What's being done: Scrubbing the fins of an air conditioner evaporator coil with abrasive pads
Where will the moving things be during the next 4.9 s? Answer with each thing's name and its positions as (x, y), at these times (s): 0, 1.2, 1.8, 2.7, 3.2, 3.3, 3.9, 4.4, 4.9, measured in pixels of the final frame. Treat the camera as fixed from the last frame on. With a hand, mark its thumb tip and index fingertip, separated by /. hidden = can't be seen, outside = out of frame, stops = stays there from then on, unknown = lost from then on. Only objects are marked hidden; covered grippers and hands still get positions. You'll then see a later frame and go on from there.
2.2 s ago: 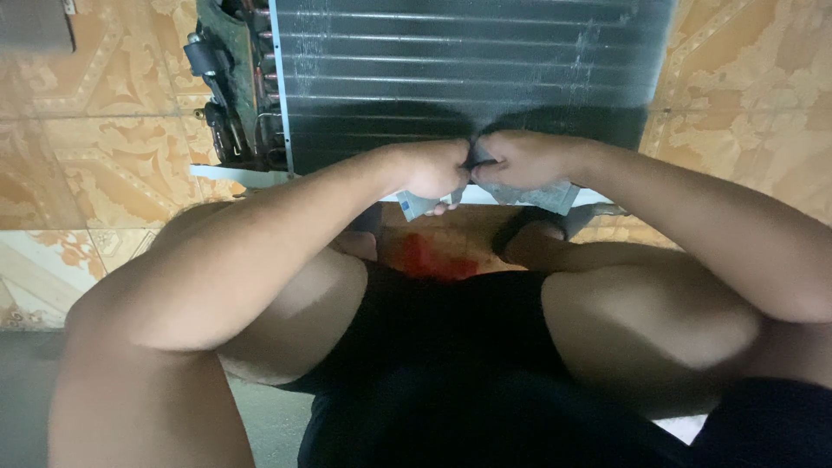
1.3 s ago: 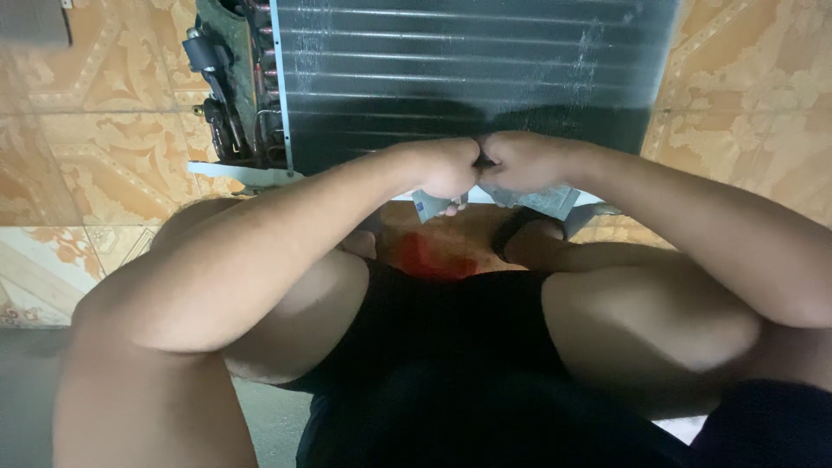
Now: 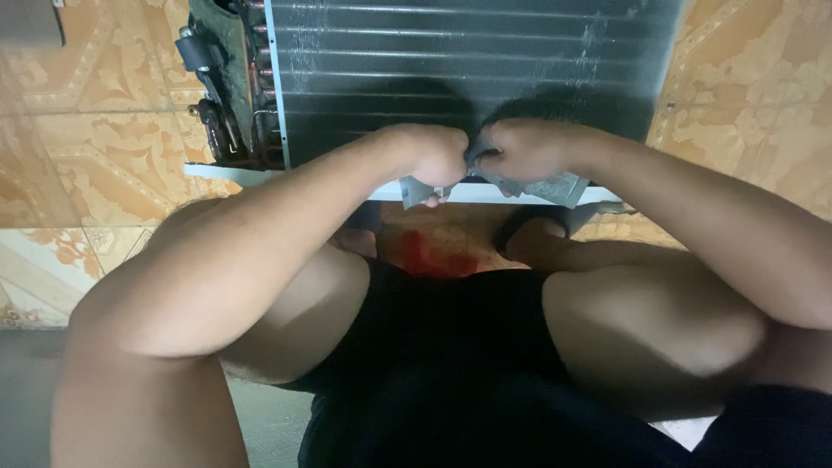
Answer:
short gray strip with white label: (424, 190) (437, 193) (439, 205) (421, 185) (423, 192) stops
left hand: (448, 177)/(443, 193) (476, 175)/(468, 193) (479, 180)/(472, 202) (453, 171)/(447, 195) (453, 184)/(452, 195) (452, 179)/(452, 186) (453, 177)/(451, 196) (456, 176)/(456, 188) (461, 172)/(460, 185)

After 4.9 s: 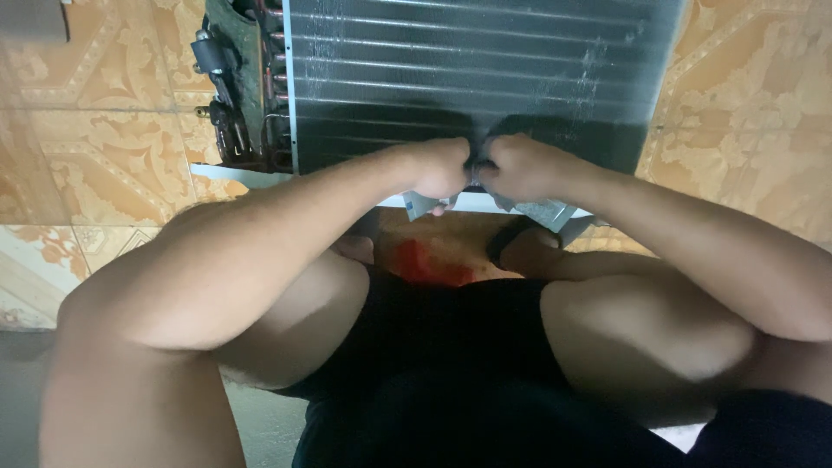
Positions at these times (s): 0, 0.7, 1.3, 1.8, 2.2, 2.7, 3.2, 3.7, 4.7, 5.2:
short gray strip with white label: (428, 202) (420, 183) (421, 192) (428, 200) (423, 205) (422, 193) (424, 192) (423, 190) (431, 194) (433, 194)
long gray strip: (526, 204) (535, 185) (533, 194) (529, 198) (529, 207) (534, 194) (534, 194) (531, 196) stops
right hand: (478, 172)/(486, 186) (490, 164)/(504, 167) (488, 168)/(488, 180) (484, 171)/(489, 180) (470, 188)/(480, 192) (486, 181)/(494, 190) (485, 182)/(496, 187) (485, 179)/(490, 191) (478, 176)/(487, 190) (479, 174)/(489, 186)

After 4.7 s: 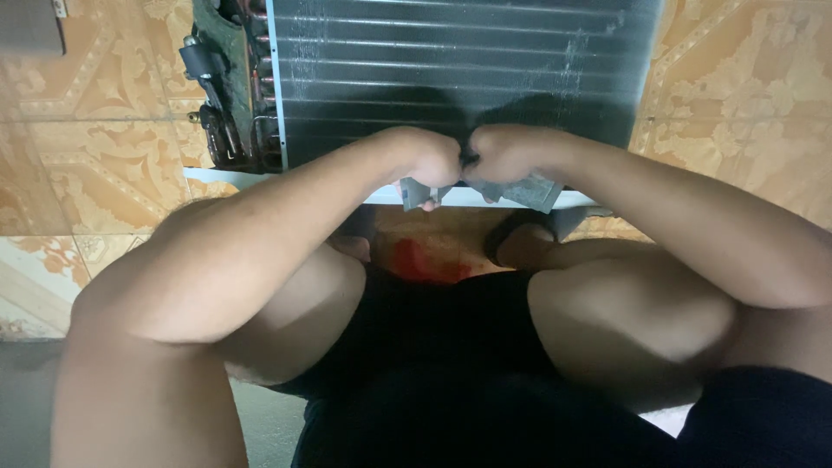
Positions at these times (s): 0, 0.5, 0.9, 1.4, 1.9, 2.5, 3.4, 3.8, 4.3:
short gray strip with white label: (424, 190) (426, 190) (425, 187) (431, 193) (425, 173) (417, 187) stops
long gray strip: (516, 186) (517, 186) (515, 188) (517, 190) (532, 172) (531, 177) (524, 183) stops
left hand: (461, 179)/(456, 187) (465, 182)/(458, 191) (468, 181)/(459, 191) (469, 188)/(458, 199) (464, 156)/(468, 167) (452, 172)/(460, 178) (458, 172)/(457, 184) (450, 175)/(452, 181) (450, 168)/(454, 181)
right hand: (469, 170)/(479, 184) (471, 169)/(482, 180) (470, 173)/(481, 184) (475, 177)/(490, 188) (488, 145)/(493, 151) (489, 153)/(490, 153) (484, 154)/(483, 160) (485, 152)/(484, 164) (477, 156)/(480, 167)

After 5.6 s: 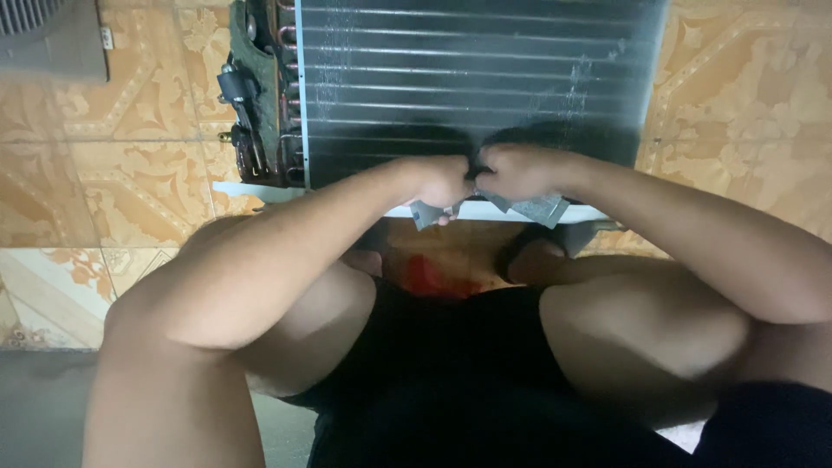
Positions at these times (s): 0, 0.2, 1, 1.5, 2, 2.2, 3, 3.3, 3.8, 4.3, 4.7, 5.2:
short gray strip with white label: (433, 211) (434, 212) (443, 216) (423, 163) (399, 99) (408, 105) (405, 117) (410, 120) (412, 125) (425, 130) (444, 150) (423, 146)
long gray strip: (524, 203) (524, 202) (524, 205) (532, 200) (542, 155) (534, 168) (534, 162) (534, 163) (531, 164) (529, 169) (544, 196) (604, 122)
left hand: (471, 193)/(461, 213) (471, 192)/(464, 213) (477, 193)/(471, 203) (464, 180)/(472, 175) (374, 138)/(406, 108) (371, 143)/(409, 111) (389, 149)/(400, 125) (389, 150)/(402, 126) (391, 154)/(403, 135) (406, 159)/(418, 136) (427, 169)/(438, 148) (404, 165)/(418, 155)
right hand: (475, 176)/(492, 192) (476, 176)/(488, 194) (473, 190)/(494, 208) (489, 193)/(494, 185) (506, 140)/(508, 134) (498, 161)/(499, 153) (498, 156)/(501, 149) (497, 158)/(498, 150) (498, 159)/(498, 152) (492, 163)/(493, 155) (508, 199)/(492, 189) (576, 126)/(576, 116)

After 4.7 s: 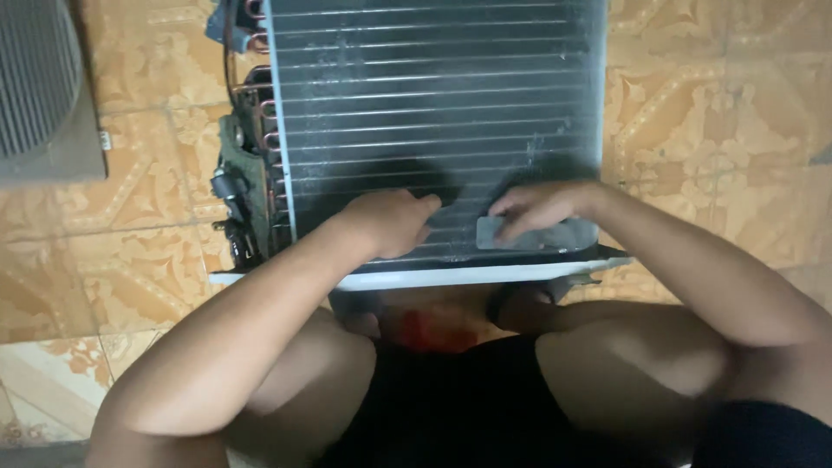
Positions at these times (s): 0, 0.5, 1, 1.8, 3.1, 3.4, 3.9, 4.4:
short gray strip with white label: (437, 208) (417, 204) (399, 202) (386, 200) (492, 176) (493, 172) (495, 176) (505, 186)
long gray strip: (536, 235) (583, 166) (584, 176) (580, 175) (696, 136) (616, 171) (596, 178) (592, 175)
left hand: (422, 229)/(432, 205) (401, 225)/(414, 212) (377, 208)/(391, 199) (371, 202)/(379, 201) (481, 196)/(505, 145) (525, 197)/(506, 168) (502, 187)/(508, 175) (517, 191)/(523, 177)
right hand: (502, 240)/(486, 231) (557, 172)/(557, 160) (556, 175)/(558, 167) (548, 179)/(555, 176) (650, 149)/(656, 133) (557, 175)/(570, 152) (553, 180)/(563, 150) (557, 172)/(552, 149)

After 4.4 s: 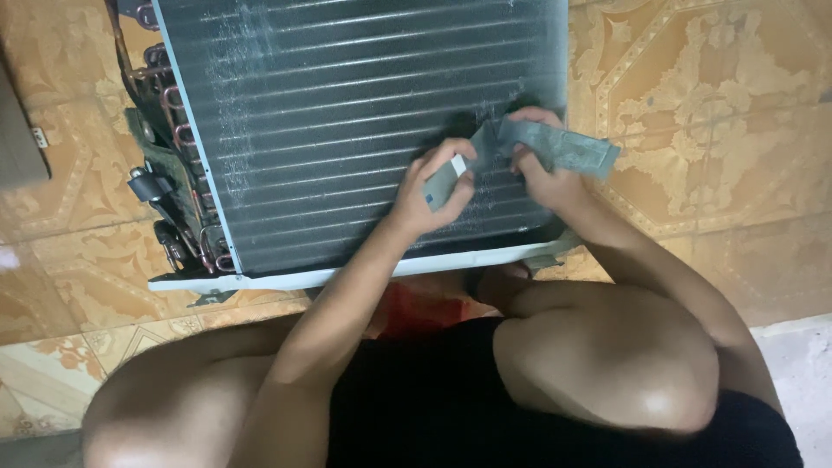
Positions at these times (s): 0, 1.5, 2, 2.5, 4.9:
long gray strip: (558, 147) (551, 146) (560, 140) (552, 145) (577, 137)

